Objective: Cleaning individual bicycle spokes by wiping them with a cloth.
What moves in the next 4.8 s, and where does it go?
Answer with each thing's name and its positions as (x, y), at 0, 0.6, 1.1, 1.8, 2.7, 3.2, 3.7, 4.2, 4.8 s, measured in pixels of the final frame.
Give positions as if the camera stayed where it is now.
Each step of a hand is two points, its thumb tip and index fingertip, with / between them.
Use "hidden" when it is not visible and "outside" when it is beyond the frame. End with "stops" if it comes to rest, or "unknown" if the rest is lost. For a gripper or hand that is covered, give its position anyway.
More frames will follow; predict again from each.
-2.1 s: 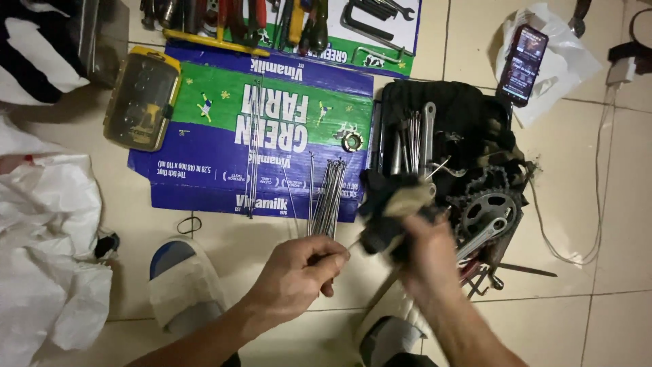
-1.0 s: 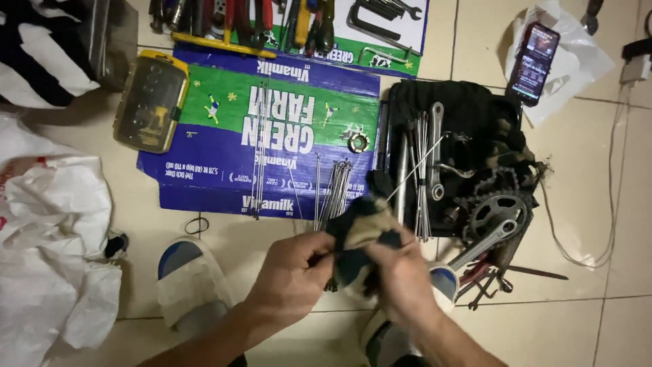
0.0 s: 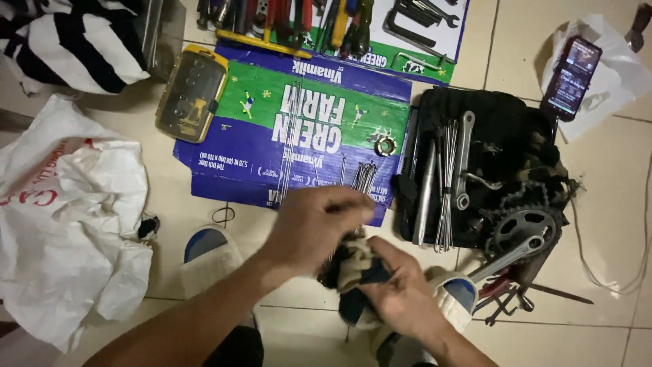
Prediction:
camouflage cloth: (356, 275) outside hidden hidden outside hidden hidden hidden hidden
right hand: (347, 275)/(355, 277) outside unknown

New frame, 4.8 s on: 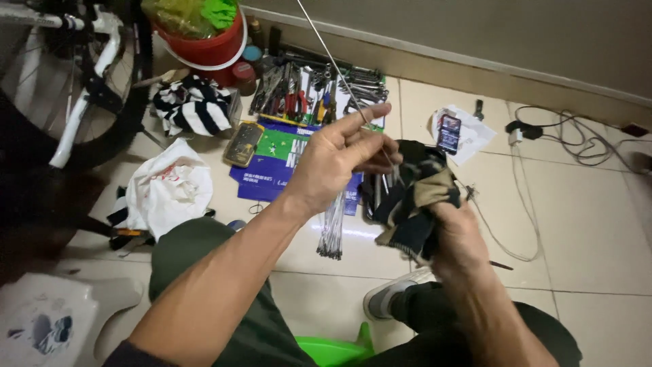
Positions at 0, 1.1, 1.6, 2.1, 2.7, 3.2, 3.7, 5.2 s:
camouflage cloth: (420, 209) hidden hidden (449, 234) (454, 203) (449, 172) (417, 190) (439, 191)
silver bicycle spoke: (348, 90) (297, 175) (298, 174) (298, 174) hidden hidden hidden hidden
silver bicycle spoke: hidden (329, 205) (329, 205) (325, 211) (372, 167) (451, 171) (436, 158) (474, 155)
left hand: (380, 136)/(388, 106) (295, 178)/(297, 181) (332, 227)/(323, 232) (323, 230)/(322, 235) (377, 197)/(377, 196) (408, 208)/(410, 209) (384, 200)/(394, 198) (404, 202)/(402, 203)

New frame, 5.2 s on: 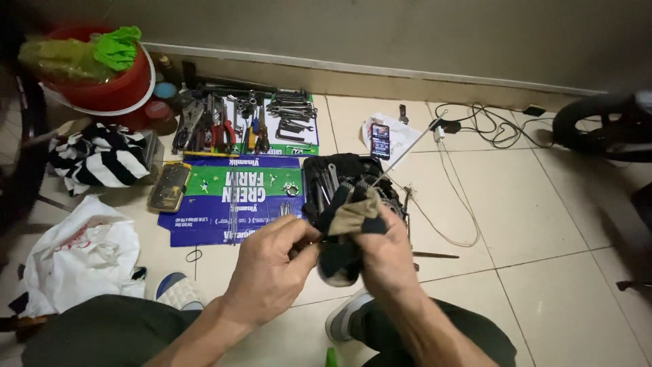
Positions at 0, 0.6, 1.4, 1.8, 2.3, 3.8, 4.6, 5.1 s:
camouflage cloth: (348, 226) (369, 216) (344, 227) (322, 262) (326, 256) (332, 255) (332, 284) (358, 252)
silver bicycle spoke: (375, 183) (375, 194) (373, 169) (311, 188) (288, 180) (234, 154) (238, 159) (225, 153)
left hand: (317, 244)/(315, 246) (325, 253)/(330, 256) (318, 250)/(327, 237) (319, 215)/(323, 205) (304, 205)/(310, 190) (285, 190)/(285, 174) (287, 193)/(289, 182) (271, 180)/(275, 166)
right hand: (346, 228)/(345, 224) (371, 223)/(369, 196) (339, 223)/(354, 221) (310, 253)/(303, 260) (320, 262)/(309, 249) (323, 245)/(323, 235) (332, 255)/(321, 255) (363, 244)/(360, 215)

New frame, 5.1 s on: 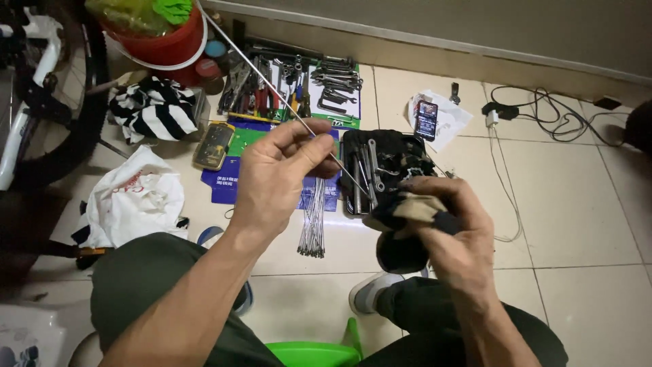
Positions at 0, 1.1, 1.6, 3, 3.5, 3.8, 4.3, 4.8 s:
camouflage cloth: (407, 226) (374, 257) (382, 253) hidden hidden hidden (464, 178) (395, 195)
silver bicycle spoke: (287, 107) (354, 112) (343, 119) (274, 164) (274, 164) (274, 164) hidden hidden
silver bicycle spoke: hidden hidden hidden (305, 203) (305, 203) (306, 207) (360, 165) (440, 138)
left hand: (329, 140)/(334, 127) (373, 196)/(378, 188) (358, 184)/(370, 164) (299, 197)/(291, 199) (313, 226)/(305, 229) (307, 226)/(305, 228) (361, 179)/(362, 176) (386, 186)/(395, 183)
right hand: (413, 219)/(415, 189) (369, 246)/(362, 239) (380, 236)/(372, 226) unknown

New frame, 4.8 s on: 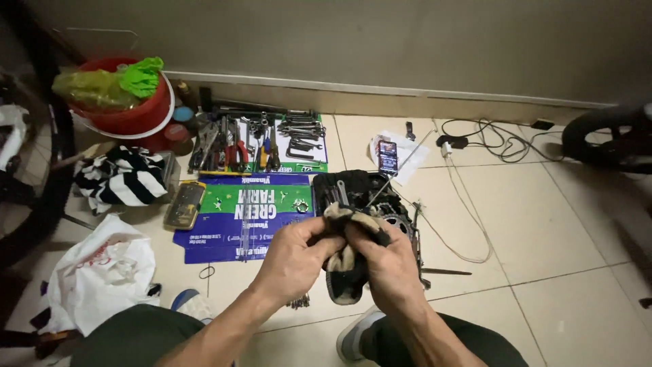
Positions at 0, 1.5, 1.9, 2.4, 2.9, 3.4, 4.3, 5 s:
camouflage cloth: (350, 248) (441, 205) (372, 244) (370, 253) (368, 251) (346, 272) (300, 325) (310, 298)
silver bicycle spoke: (382, 191) (388, 226) (376, 212) (369, 225) (373, 218) (332, 279) (279, 233) (293, 214)
left hand: (342, 239)/(350, 235) (339, 269)/(349, 273) (337, 250)/(345, 250) (341, 252)/(350, 255) (341, 256)/(347, 258) (326, 227)/(329, 219) (271, 192)/(277, 178) (300, 207)/(304, 194)
right hand: (347, 226)/(342, 231) (446, 185)/(443, 168) (368, 228)/(369, 223) (361, 242)/(358, 241) (358, 240)/(364, 234) (341, 258)/(338, 251) (297, 320)/(303, 318) (297, 285)/(303, 288)

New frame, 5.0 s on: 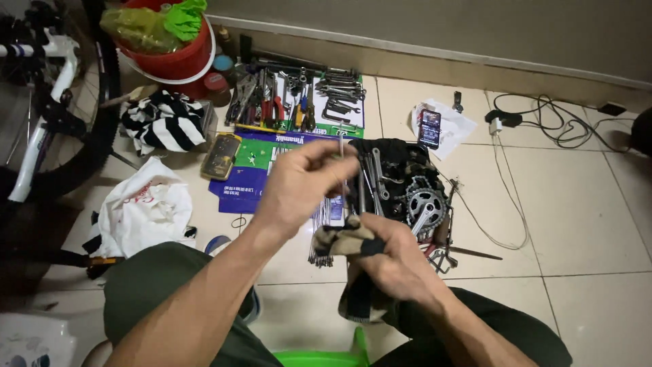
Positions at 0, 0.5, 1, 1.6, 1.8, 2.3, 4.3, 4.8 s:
camouflage cloth: (352, 260) (396, 253) (383, 260) (380, 248) (386, 244) (393, 247) hidden hidden
silver bicycle spoke: (343, 173) (292, 135) (262, 125) (285, 129) (302, 126) (314, 134) (281, 183) (280, 183)
left hand: (354, 165)/(358, 153) (297, 115)/(300, 106) (252, 88)/(256, 81) (290, 109)/(288, 93) (362, 172)/(354, 153) (366, 172)/(352, 173) (284, 199)/(284, 197) (324, 243)/(313, 247)
right hand: (341, 245)/(346, 249) (394, 234)/(380, 210) (391, 251)/(365, 232) (370, 228)/(369, 220) (375, 224)/(379, 216) (390, 230)/(392, 233) unknown

